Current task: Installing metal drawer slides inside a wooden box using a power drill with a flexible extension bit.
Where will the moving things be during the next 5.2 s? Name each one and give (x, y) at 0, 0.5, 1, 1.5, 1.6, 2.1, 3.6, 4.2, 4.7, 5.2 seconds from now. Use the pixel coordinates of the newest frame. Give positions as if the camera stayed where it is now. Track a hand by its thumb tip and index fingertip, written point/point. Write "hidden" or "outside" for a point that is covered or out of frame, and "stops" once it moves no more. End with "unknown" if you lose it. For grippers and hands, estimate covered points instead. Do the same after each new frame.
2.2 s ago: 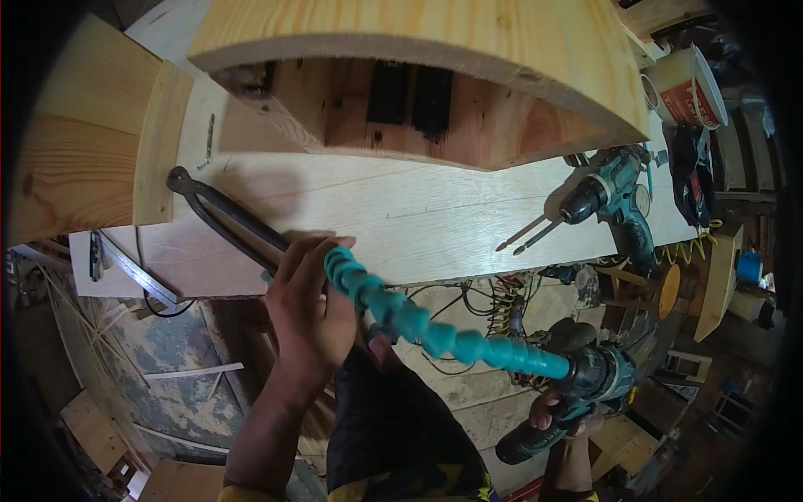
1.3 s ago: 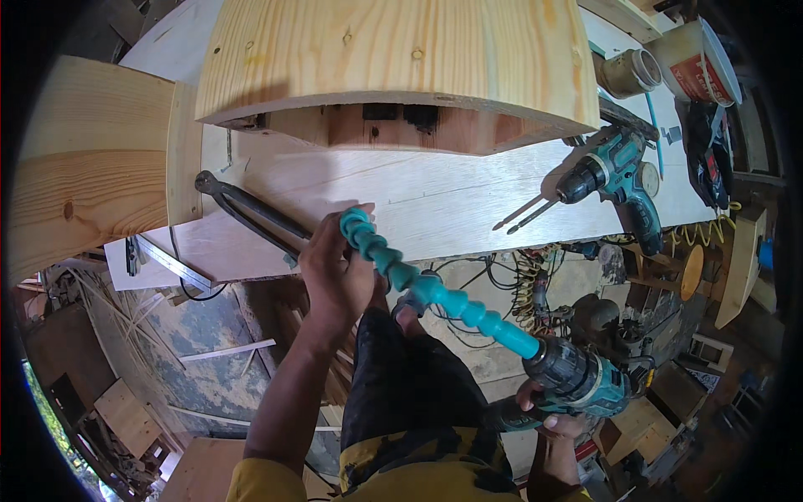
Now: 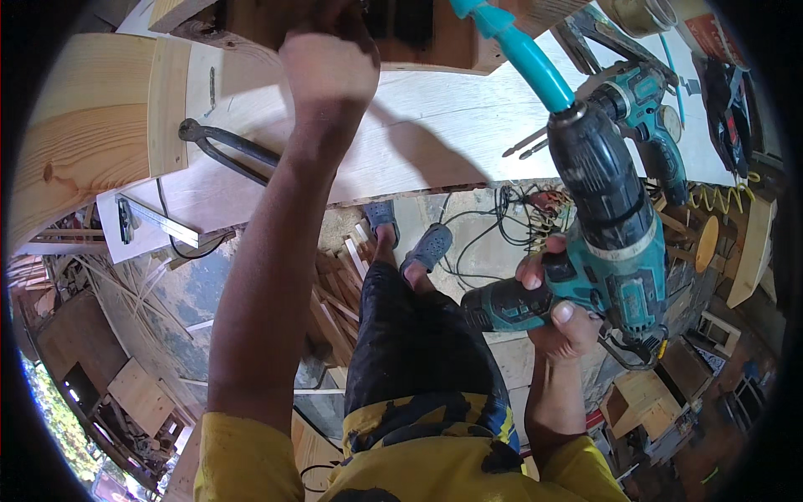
teal cordless drill with flexible extension shaft: (617, 238) (608, 220) (607, 217) (606, 217) (606, 216) (608, 216) (607, 203) (603, 201) (610, 189) (616, 182)
left hand: (346, 30)/(354, 8) (346, 28)/(350, 7) (347, 20)/(349, 8) (353, 10)/(357, 5) (354, 9)/(357, 4) (352, 10)/(354, 6) outside outside outside outside
right hand: (556, 311)/(572, 222) (557, 283)/(571, 198) (556, 278)/(567, 197) (557, 279)/(568, 197) (556, 281)/(570, 198) (558, 281)/(575, 197) (562, 276)/(578, 195) (572, 284)/(558, 189) (573, 262)/(569, 187) (577, 254)/(572, 184)

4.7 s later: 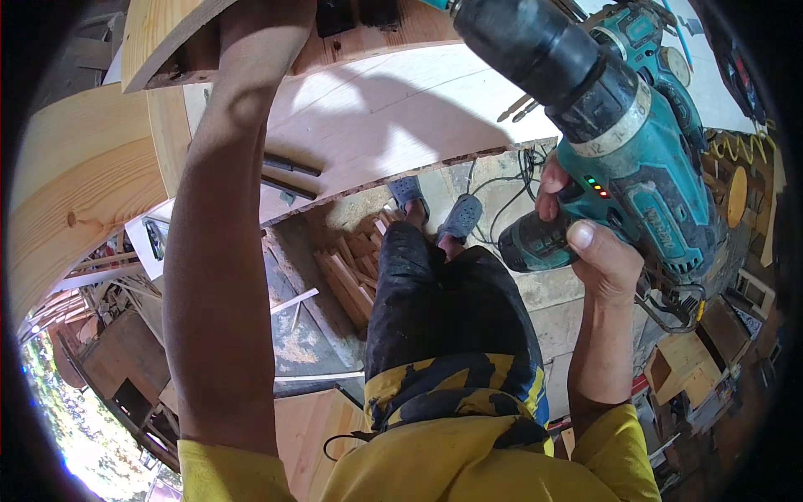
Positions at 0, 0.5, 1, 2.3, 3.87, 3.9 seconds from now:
teal cordless drill with flexible extension shaft: (615, 144) (619, 136) (627, 123) (616, 117) (670, 262) (672, 261)
left hand: outside outside outside (306, 12)/outside (364, 61)/(347, 35) (387, 90)/(372, 60)
right hand: (573, 226)/(566, 146) (577, 217)/(567, 143) (587, 203)/(573, 135) (580, 197)/(568, 132) (617, 304)/(619, 247) (636, 308)/(623, 251)

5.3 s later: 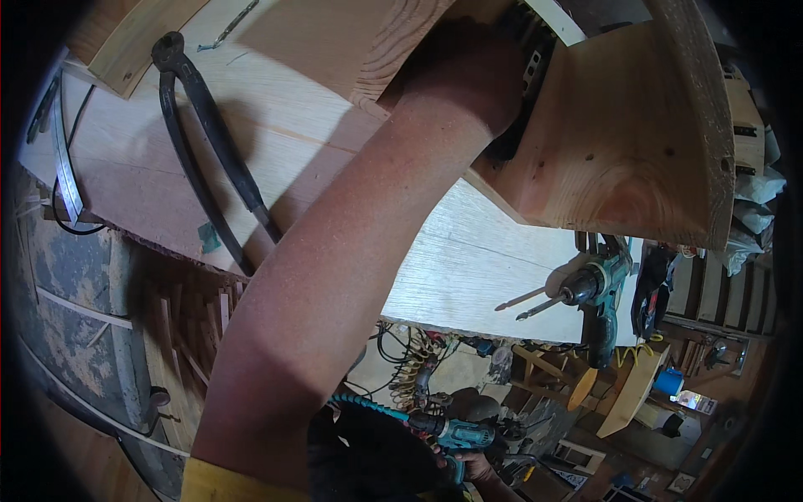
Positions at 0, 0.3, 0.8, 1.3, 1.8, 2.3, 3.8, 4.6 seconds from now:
teal cordless drill with flexible extension shaft: (454, 433) (456, 432) (457, 428) (452, 436) (481, 439) (552, 443) (625, 353) (618, 343)
left hand: (503, 70)/(492, 75) (503, 73)/(493, 78) (502, 64)/(490, 64) (501, 48)/(501, 35) (327, 384)/(333, 361) (370, 395)/(391, 344) (473, 45)/(470, 27) (451, 51)/(457, 34)
right hand: (461, 456)/(445, 441) (458, 456)/(444, 439) (456, 453)/(443, 434) (453, 459)/(441, 437) (485, 467)/(466, 444) (535, 475)/(519, 436) (601, 438)/(606, 352) (602, 437)/(600, 346)

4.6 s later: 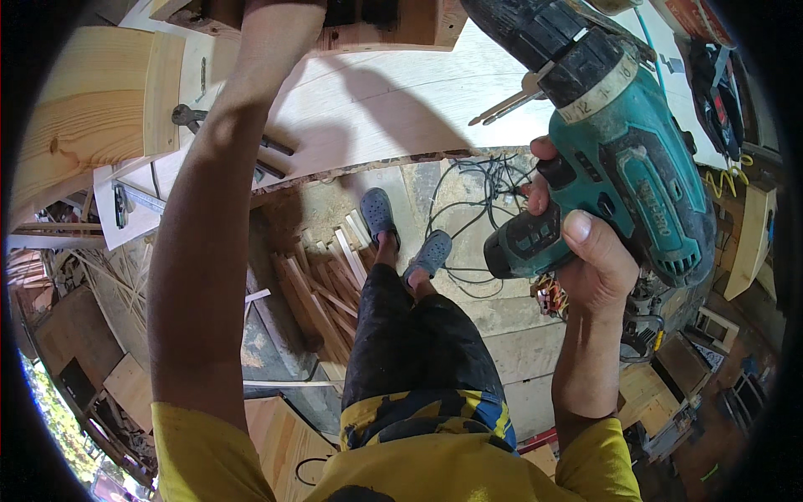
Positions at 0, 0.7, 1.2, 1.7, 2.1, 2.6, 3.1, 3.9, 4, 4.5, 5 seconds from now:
teal cordless drill with flexible extension shaft: (609, 119) (603, 117) (599, 105) (564, 96) (436, 80) (420, 100) (511, 375) (486, 365) (488, 361) (489, 356) (492, 351)
left hand: outside outside outside outside outside outside (354, 45)/(345, 28) (376, 39)/(353, 8) (377, 37)/(351, 5) (393, 21)/outside outside
right hand: (571, 221)/(566, 122) (558, 211)/(559, 124) (548, 187)/(557, 120) (529, 199)/(535, 126) (449, 161)/(479, 61) (477, 158)/(474, 65) (534, 382)/(529, 352) (495, 385)/(497, 365) (493, 381)/(496, 362) (493, 378)/(497, 359) (496, 372)/(499, 358)

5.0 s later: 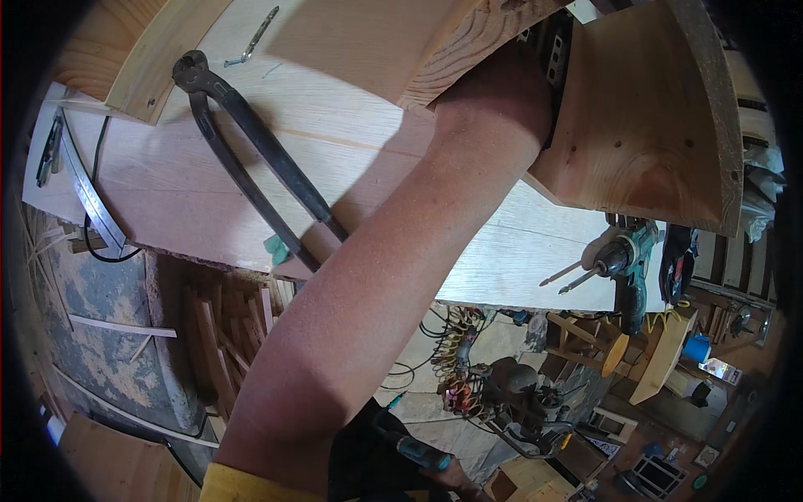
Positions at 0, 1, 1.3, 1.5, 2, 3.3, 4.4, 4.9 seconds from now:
teal cordless drill with flexible extension shaft: (417, 451) (413, 446) (410, 444) (408, 445) (447, 459) (661, 389) (640, 242) (672, 251)
open-ended wooden box with drawer slides inside: (571, 100) (571, 100) (571, 100) (571, 100) (571, 100) outside (649, 1) outside
left hand: (522, 75)/(511, 57) (554, 121)/(555, 60) (555, 133)/(551, 68) (553, 128)/(562, 80) (526, 145)/(514, 94) (536, 128)/(466, 108) (653, 105)/(605, 84) (662, 86)/(609, 81)
right hand: (422, 471)/(423, 457) (417, 466)/(419, 453) (415, 464)/(416, 451) (412, 465)/(414, 450) (433, 475)/(431, 455) (643, 411)/(643, 384) (642, 253)/(629, 237) (655, 282)/(648, 279)

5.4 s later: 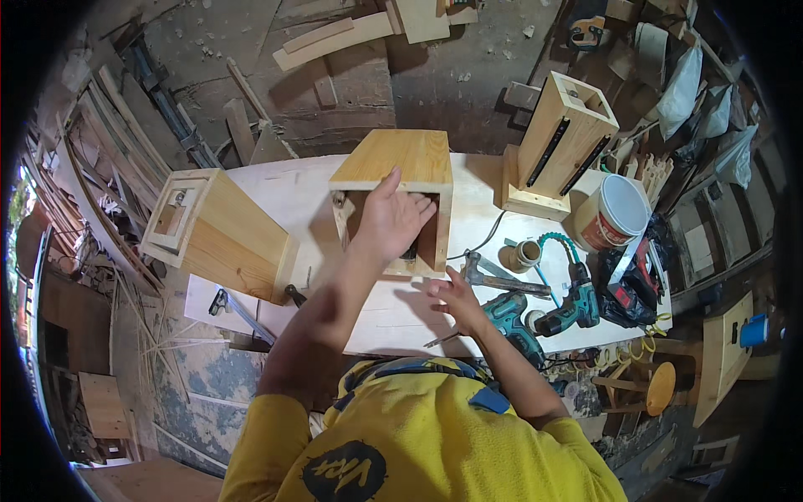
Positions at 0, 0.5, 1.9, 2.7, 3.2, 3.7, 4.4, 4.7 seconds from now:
open-ended wooden box with drawer slides inside: (393, 198) (394, 189) (398, 152) (398, 178) (396, 179) (396, 180) (399, 173) (399, 165)
left hand: (396, 166)/(427, 176) (410, 142)/(418, 160) (369, 133)/(348, 105) (366, 158)/(346, 132) (366, 161)/(346, 134) (361, 167)/(345, 141) (365, 155)/(348, 130) (368, 146)/(352, 123)
right hand: (434, 289)/(449, 268) (428, 241)/(448, 223) (437, 193)/(441, 195) (436, 228)/(448, 210) (434, 230)/(450, 210) (430, 237)/(451, 211) (435, 222)/(440, 211) (437, 214)/(440, 210)

